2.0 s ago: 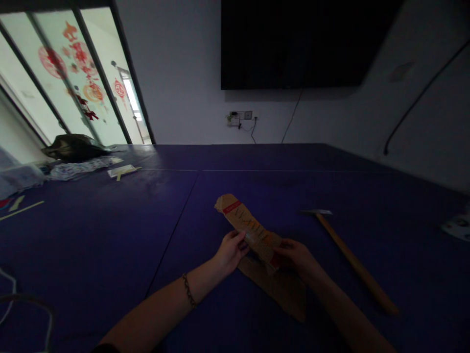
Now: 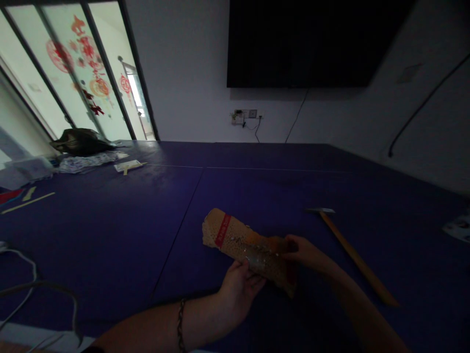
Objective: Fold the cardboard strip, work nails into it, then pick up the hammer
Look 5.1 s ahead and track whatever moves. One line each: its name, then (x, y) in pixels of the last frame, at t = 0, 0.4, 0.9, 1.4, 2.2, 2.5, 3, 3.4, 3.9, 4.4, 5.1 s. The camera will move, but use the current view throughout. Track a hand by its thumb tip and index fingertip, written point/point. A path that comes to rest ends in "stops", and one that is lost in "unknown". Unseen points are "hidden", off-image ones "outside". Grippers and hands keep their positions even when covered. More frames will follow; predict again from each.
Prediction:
brown cardboard strip with red bands: (248, 248) (228, 243) (231, 233) (235, 237) stops
bunch of metal nails: (251, 247) (232, 240) (238, 231) (238, 234) (238, 234) (238, 234) (239, 234) (241, 233) (243, 234) (242, 234) (239, 234)
left hand: (248, 262)/(249, 255) (234, 257)/(230, 247) (244, 247)/(238, 239) (228, 249)/(225, 249) (227, 237)/(230, 234) (228, 238)/(230, 235) (220, 225)/(223, 231) (213, 221)/(211, 223) (238, 238)/(233, 233) (236, 237)/(235, 236) (230, 222)/(224, 227)
right hand: (281, 256)/(282, 251) (258, 244)/(255, 237) (262, 234)/(255, 227) (263, 238)/(253, 227) (263, 240)/(251, 229) (263, 241)/(250, 229) (262, 243)/(250, 234) (250, 237)/(245, 233) (253, 233)/(246, 234) (252, 232)/(249, 235) (253, 230)/(254, 229)

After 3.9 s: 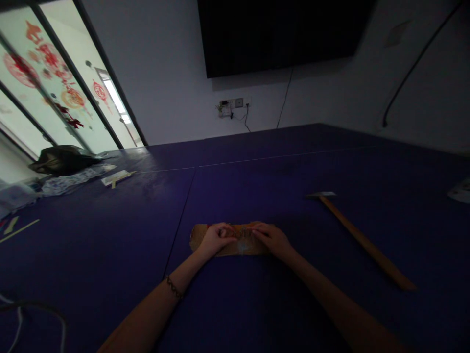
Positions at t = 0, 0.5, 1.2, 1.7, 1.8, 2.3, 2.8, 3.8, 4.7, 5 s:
bunch of metal nails: (242, 234) (242, 234) (237, 235) (240, 236) (240, 237) (233, 234) (232, 235) (229, 238) hidden hidden
left hand: (237, 240)/(232, 235) (236, 238)/(234, 238) (227, 225)/(222, 230) (224, 222)/(225, 229) (231, 229)/(229, 232) (237, 235)/(236, 237) (220, 221)/(217, 229) (230, 231)/(231, 231) (239, 241)/(242, 238) (233, 238)/(238, 235)
right hand: (253, 232)/(246, 233) (251, 231)/(249, 234) (252, 229)/(253, 227) (243, 230)/(242, 234) (245, 227)/(243, 231) (249, 219)/(249, 231) (238, 232)/(239, 239) (248, 223)/(245, 217) (240, 246)/(233, 241) (235, 248)/(230, 237)

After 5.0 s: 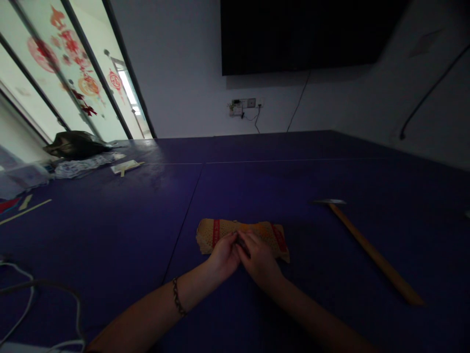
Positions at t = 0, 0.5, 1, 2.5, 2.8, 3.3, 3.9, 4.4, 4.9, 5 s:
bunch of metal nails: hidden (233, 238) hidden (239, 257) (240, 254) hidden hidden (148, 249) (151, 253) (150, 253)
right hand: (240, 245)/(236, 234) (241, 248)/(229, 246) (233, 261)/(230, 230) (238, 247)/(241, 250) (241, 242)/(244, 245) (232, 248)/(234, 246) (230, 251)/(230, 244) stops

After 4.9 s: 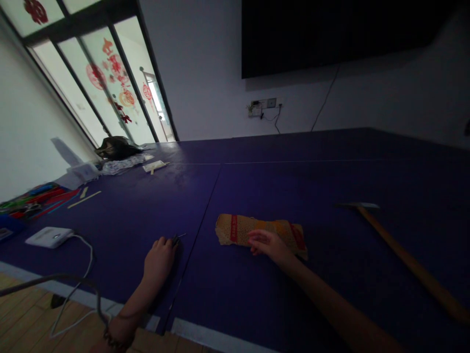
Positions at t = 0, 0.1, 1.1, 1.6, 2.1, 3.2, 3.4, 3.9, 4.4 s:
brown cardboard strip with red bands: (261, 234) (261, 234) (261, 234) (261, 234) (258, 234) (255, 207) (259, 200) stops
left hand: (175, 245)/(172, 248) (176, 246)/(172, 247) (177, 223)/(178, 225) (178, 243)/(180, 246) (197, 245)/(197, 245) (258, 215)/(257, 215) (251, 209)/(253, 205) (255, 229)/(251, 216) (256, 233)/(250, 225)
right hand: (248, 243)/(247, 238) (248, 243)/(247, 238) (248, 243)/(249, 240) (248, 244)/(248, 240) (260, 230)/(258, 226) (269, 221)/(269, 214) (264, 227)/(261, 217) (263, 229)/(263, 221) (264, 229)/(263, 224)

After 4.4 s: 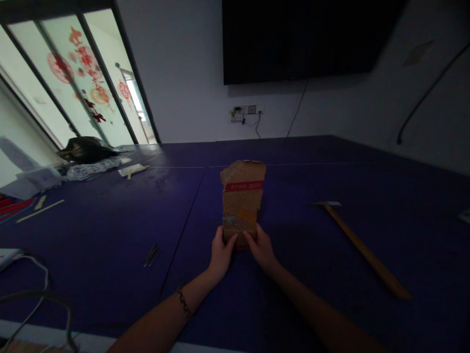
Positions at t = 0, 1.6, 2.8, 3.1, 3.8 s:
brown cardboard strip with red bands: (242, 203) (163, 213) stops
hammer with wooden handle: (360, 246) (360, 246) (346, 235) (312, 224) (254, 228)
left hand: (237, 236)/(232, 229) (154, 221)/(148, 221) (256, 275)/(262, 274) (253, 267)/(261, 265) (247, 263)/(249, 243)
right hand: (244, 231)/(244, 227) (245, 229)/(242, 234) (336, 228)/(337, 231) (299, 211)/(301, 217) (247, 241)/(253, 237)

